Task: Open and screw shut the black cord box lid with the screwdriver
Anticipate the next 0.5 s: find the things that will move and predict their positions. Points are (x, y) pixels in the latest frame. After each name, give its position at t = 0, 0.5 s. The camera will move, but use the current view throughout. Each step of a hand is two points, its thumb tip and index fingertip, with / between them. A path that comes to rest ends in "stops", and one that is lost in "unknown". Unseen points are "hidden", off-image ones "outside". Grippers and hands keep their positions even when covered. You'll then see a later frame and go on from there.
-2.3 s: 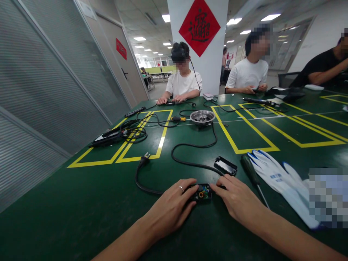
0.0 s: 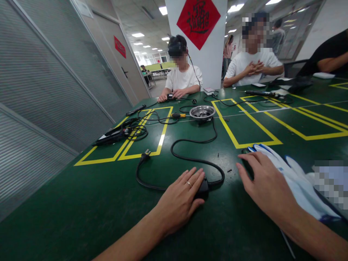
green-handled screwdriver: (254, 178) (259, 156)
left hand: (203, 200)/(207, 174) (195, 198)/(206, 184)
right hand: (239, 168)/(238, 159) (255, 147)/(255, 142)

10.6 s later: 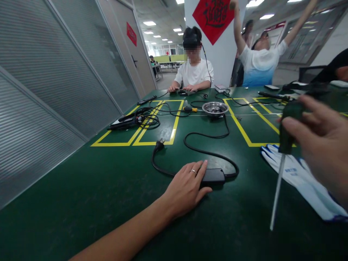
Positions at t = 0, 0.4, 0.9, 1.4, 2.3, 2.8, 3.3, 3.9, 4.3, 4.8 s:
black cord box lid: (212, 175) (197, 161) (185, 157) (185, 159) (185, 161) (185, 161) (184, 163) (185, 161) (188, 162) (206, 182)
black cord box base shell: (213, 183) (198, 167) (186, 162) (186, 165) (186, 167) (186, 166) (184, 169) (186, 167) (188, 168) hidden
black power cord with circuit board: (212, 178) (196, 164) (184, 159) (184, 162) (184, 163) stops
green-handled screwdriver: (285, 146) (259, 180) (258, 178) (253, 170) stops
left hand: (213, 190)/(211, 163) (195, 171)/(200, 154) (188, 164)/(189, 155) (189, 166)/(189, 156) (188, 166)/(191, 157) (192, 169)/(190, 157) (190, 171)/(192, 159) (191, 170)/(193, 157) (190, 169)/(198, 152) (196, 164)/(202, 162)
right hand: (274, 127)/(285, 109) (244, 157)/(246, 146) (243, 159)/(243, 148) (235, 161)/(234, 148) (202, 164)/(195, 162) (201, 164)/(195, 162) (201, 166)/(194, 165) (200, 165)/(195, 166) (196, 167)/(192, 152) (201, 162)/(198, 156)

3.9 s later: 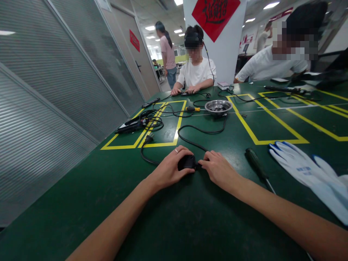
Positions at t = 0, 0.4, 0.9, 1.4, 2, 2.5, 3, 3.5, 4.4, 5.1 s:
black cord box lid: (187, 162) (190, 163) (209, 183) (213, 199) (227, 175) (236, 158) stops
black cord box base shell: (189, 167) (191, 169) hidden hidden (180, 164) (189, 171) (189, 166) (220, 173) (216, 195) (217, 193)
black power cord with circuit board: (187, 165) (188, 165) (186, 166) (186, 165) (185, 165) (188, 166) (180, 149) (185, 152) (216, 187) (217, 188)
left hand: (194, 171)/(196, 157) (193, 170)/(200, 152) (199, 165)/(204, 162) (194, 172)/(204, 170) (207, 187)/(208, 167) (186, 173)/(189, 160) (183, 154)/(181, 146) (186, 158)/(184, 149) (216, 208)/(218, 172) (211, 197)/(220, 182)
right hand: (204, 166)/(199, 166) (198, 168)/(195, 152) (203, 162)/(201, 156) (211, 167)/(208, 163) (230, 181)/(230, 170) (234, 165)/(244, 156) (195, 185)/(188, 170) (227, 185)/(217, 177) (240, 190)/(227, 180) (237, 190)/(228, 186)

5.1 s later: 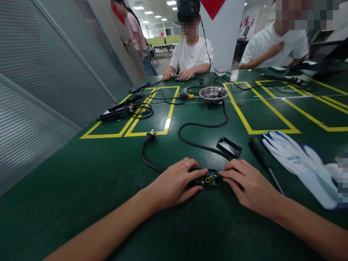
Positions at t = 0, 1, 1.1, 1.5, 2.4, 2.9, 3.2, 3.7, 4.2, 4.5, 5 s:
black cord box lid: (229, 148) (229, 148) (228, 146) (233, 149) (198, 160) (210, 173) (213, 173) (214, 175) (214, 173) stops
black cord box base shell: (207, 183) (209, 183) (208, 183) (209, 183) (209, 179) (212, 180) (213, 180) (214, 184) (215, 181) stops
green-handled screwdriver: (265, 159) (265, 159) (265, 159) (265, 159) (265, 159) (265, 159) (265, 159) (270, 168) (298, 132) (270, 136) (290, 140)
small black screw: hidden hidden hidden hidden (227, 128) (227, 128) (227, 128) (227, 128) (227, 128) (227, 128) (219, 134)
left hand: (201, 188)/(210, 172) (201, 188)/(216, 173) (202, 187)/(215, 174) (203, 187)/(215, 175) (206, 176)/(206, 144) (215, 187)/(218, 165) (218, 189)/(217, 165) (216, 189)/(220, 163) (210, 187)/(217, 176) (208, 186)/(217, 177) (206, 185)/(218, 175)
right hand: (228, 180)/(219, 176) (243, 159)/(238, 149) (240, 158)/(234, 147) (239, 158)/(233, 153) (234, 186)/(224, 175) (244, 167)/(237, 161) (249, 164)/(242, 158) (253, 151)/(258, 144) (311, 124)/(311, 126) (272, 140)/(284, 129) (304, 136)/(309, 132)

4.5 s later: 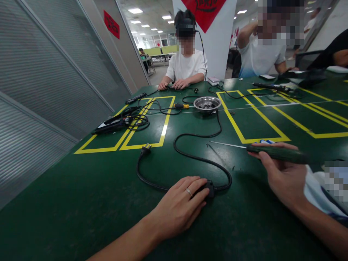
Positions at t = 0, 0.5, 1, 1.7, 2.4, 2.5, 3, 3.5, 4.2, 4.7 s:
black cord box lid: (207, 188) (205, 187) (206, 187) (206, 187) (207, 189) (206, 188) (208, 190) (206, 188) (207, 182) (211, 182)
black power cord with circuit board: (203, 191) (203, 191) (204, 190) (203, 191) (204, 191) (204, 191) (204, 192) (203, 192) (207, 185) (211, 185)
green-handled screwdriver: (259, 150) (276, 155) (285, 162) (284, 166) (287, 170) (286, 170) (291, 165) (313, 162) (315, 158) (273, 170)
small black screw: (207, 145) (207, 157) (213, 177) (210, 182) hidden hidden hidden hidden hidden hidden
small black screw: (233, 168) (233, 168) (233, 168) (233, 168) (233, 168) (233, 168) (233, 168) (233, 168) (232, 165) (204, 182)
left hand: (202, 202)/(211, 192) (201, 201)/(212, 190) (200, 202)/(211, 190) (201, 202)/(212, 189) (202, 201)/(212, 184) (202, 202)/(215, 185) (203, 202)/(214, 185) (206, 202)/(214, 186) (200, 196)/(203, 181) (191, 190)/(200, 179)
right hand: (260, 155)/(271, 143) (287, 151)/(291, 148) (300, 155)/(299, 150) (300, 159)/(302, 152) (305, 163)/(308, 153) (303, 164)/(308, 154) (306, 158)/(309, 150) (342, 149)/outside (338, 147)/outside (285, 160)/(283, 159)

